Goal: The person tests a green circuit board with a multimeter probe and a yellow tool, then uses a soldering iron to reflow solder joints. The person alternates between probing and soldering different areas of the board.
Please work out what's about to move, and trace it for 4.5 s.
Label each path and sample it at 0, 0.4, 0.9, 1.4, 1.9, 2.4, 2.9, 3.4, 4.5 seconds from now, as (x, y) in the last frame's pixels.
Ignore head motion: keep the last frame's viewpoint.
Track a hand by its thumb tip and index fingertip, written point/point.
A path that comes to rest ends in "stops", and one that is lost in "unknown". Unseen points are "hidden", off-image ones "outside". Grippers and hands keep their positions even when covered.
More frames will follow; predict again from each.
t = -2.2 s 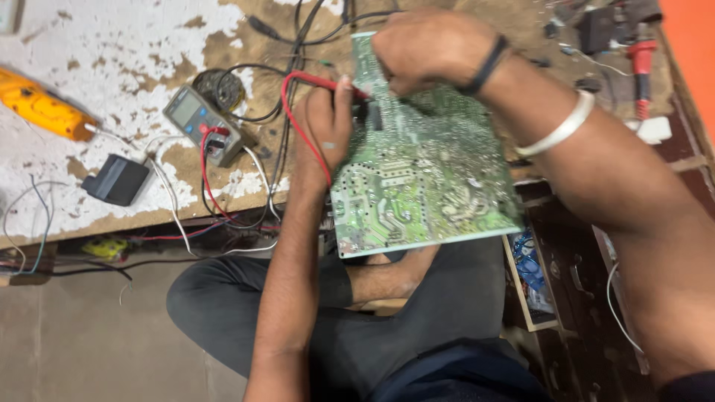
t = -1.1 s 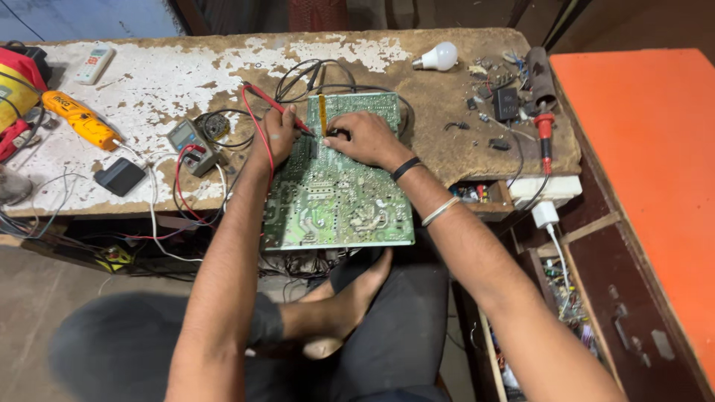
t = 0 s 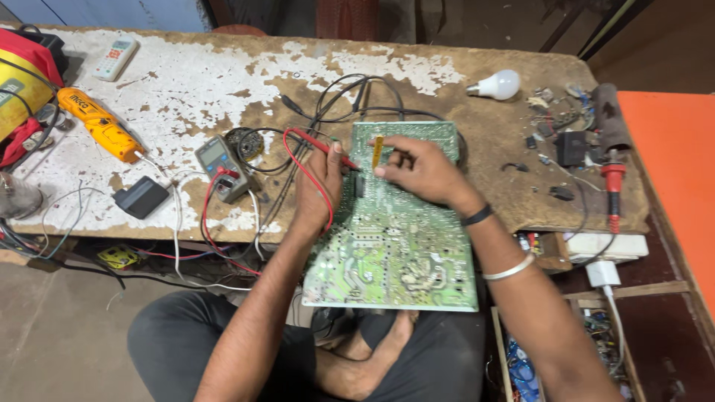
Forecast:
red multimeter probe: (325, 148) (333, 158) (329, 161) stops
yellow tweezers: (378, 154) (391, 146) (399, 153) (404, 152) (403, 155) (408, 145) (407, 146) (415, 157) (412, 158)
left hand: (335, 145)/(340, 159) (344, 156)/(349, 163) stops
right hand: (376, 174)/(374, 146) (368, 164)/(368, 158) (373, 161)/(380, 168) (377, 161)/(384, 169) (378, 157)/(384, 170) (415, 132)/(410, 150) (396, 152)/(393, 159) (407, 169)/(401, 171) (403, 171)/(398, 172)

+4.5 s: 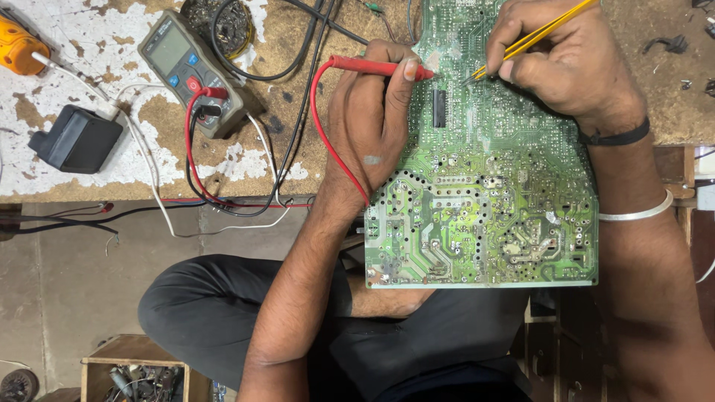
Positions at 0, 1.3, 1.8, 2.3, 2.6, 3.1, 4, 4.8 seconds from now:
red multimeter probe: (383, 68) (380, 63) (380, 65) (379, 58) (378, 44) (378, 31) (371, 50) (381, 47)
yellow tweezers: (532, 39) (528, 31) (506, 26) (515, 25) (521, 47) (532, 69) (502, 31) (522, 30)
left hand: (409, 59)/(412, 68) (405, 55)/(411, 67) (407, 60)/(406, 77) (408, 60)/(400, 72) (403, 42)/(403, 66) (399, 28)/(393, 52) (395, 41)/(405, 50) (403, 38)/(407, 53)
right hand: (508, 66)/(498, 67) (497, 67)/(486, 73) (473, 55)/(462, 81) (480, 55)/(462, 86) (490, 74)/(471, 103) (499, 91)/(478, 115) (483, 77)/(467, 71) (490, 69)/(485, 62)

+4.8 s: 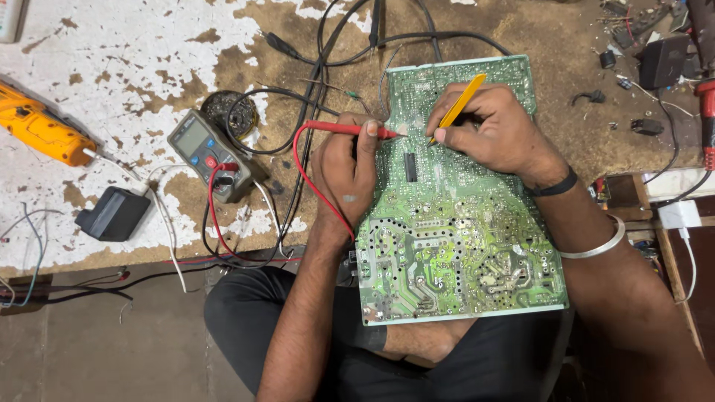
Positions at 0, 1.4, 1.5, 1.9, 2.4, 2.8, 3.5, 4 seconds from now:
red multimeter probe: (354, 130) (335, 129) (338, 129) (351, 131) stops
yellow tweezers: (458, 107) (463, 113) (462, 114) (464, 121) (458, 118) stops
left hand: (369, 122)/(375, 131) (352, 118)/(365, 119) (356, 118)/(368, 121) (369, 124)/(373, 123) stops
right hand: (441, 136)/(436, 131) (434, 126)/(426, 116) (432, 128)/(424, 118) (437, 134)/(427, 124) (433, 130)/(424, 120) stops

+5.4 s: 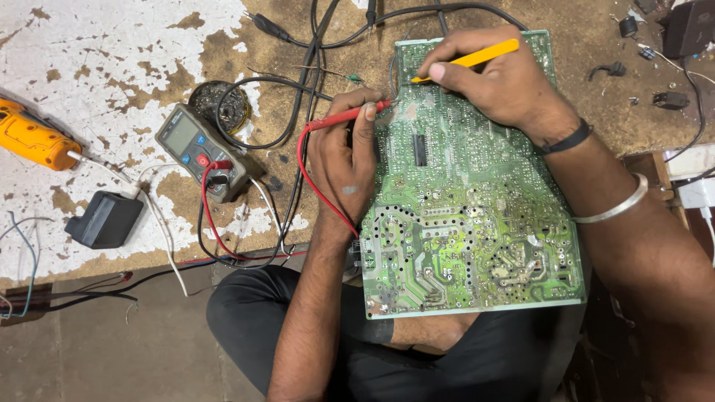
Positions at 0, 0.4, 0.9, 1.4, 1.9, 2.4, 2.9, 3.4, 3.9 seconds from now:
yellow tweezers: (467, 60) (467, 61) (468, 61) (468, 59) (472, 58) (469, 68) (466, 74) (464, 79) (462, 83)
right hand: (430, 75)/(424, 71) (434, 70)/(426, 74) (434, 70)/(426, 74) (434, 66)/(426, 70) (438, 72)/(429, 75) (434, 81)/(428, 82) (431, 87)/(425, 88) stops

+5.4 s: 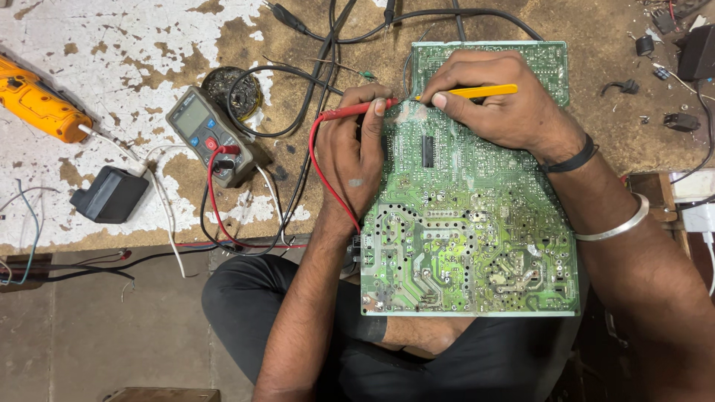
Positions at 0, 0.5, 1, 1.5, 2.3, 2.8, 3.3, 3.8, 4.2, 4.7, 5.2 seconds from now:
red multimeter probe: (360, 108) (356, 109) (366, 119) (365, 118) (364, 116) (364, 117) (359, 113) (366, 115) (373, 127) (368, 122) (366, 123)
yellow tweezers: (467, 93) (499, 74) (501, 163) (487, 197) (475, 190) (474, 193) (483, 179) (488, 170) (503, 172) (515, 177) (516, 180)
left hand: (378, 101)/(385, 98) (376, 100)/(384, 96) (392, 111)/(396, 106) (385, 112)/(396, 107) (383, 109)/(393, 106) (384, 111)/(394, 107) (380, 109)/(391, 104) (385, 110)/(393, 105) (393, 120)/(399, 116) (390, 115)/(397, 113) (387, 116)/(396, 113)
right hand: (440, 101)/(432, 98) (460, 96)/(455, 80) (470, 183)/(462, 170) (452, 208)/(447, 199) (446, 203)/(437, 195) (447, 202)/(438, 197) (452, 198)/(444, 187) (454, 194)/(443, 181) (467, 191)/(457, 181) (479, 195)/(474, 190) (479, 195)/(475, 191)

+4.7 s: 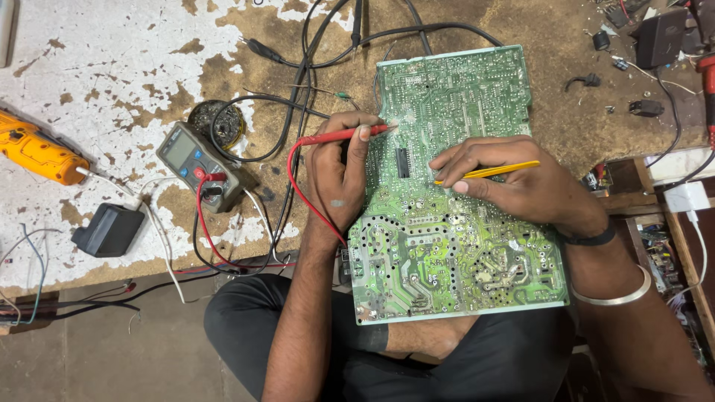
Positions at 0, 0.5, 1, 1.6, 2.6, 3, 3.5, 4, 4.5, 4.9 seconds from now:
yellow tweezers: (487, 172) (488, 175) (491, 175) (487, 176) (489, 178) (489, 202) (491, 219) (495, 214) (485, 220) (478, 213)
right hand: (455, 193)/(451, 189) (455, 192)/(452, 189) (454, 191)/(450, 189) (452, 195)/(448, 191) (454, 194)/(450, 188) (460, 205)/(453, 198) (454, 212)/(440, 203) (457, 207)/(441, 199) (451, 215)/(436, 200) (453, 211)/(442, 203)

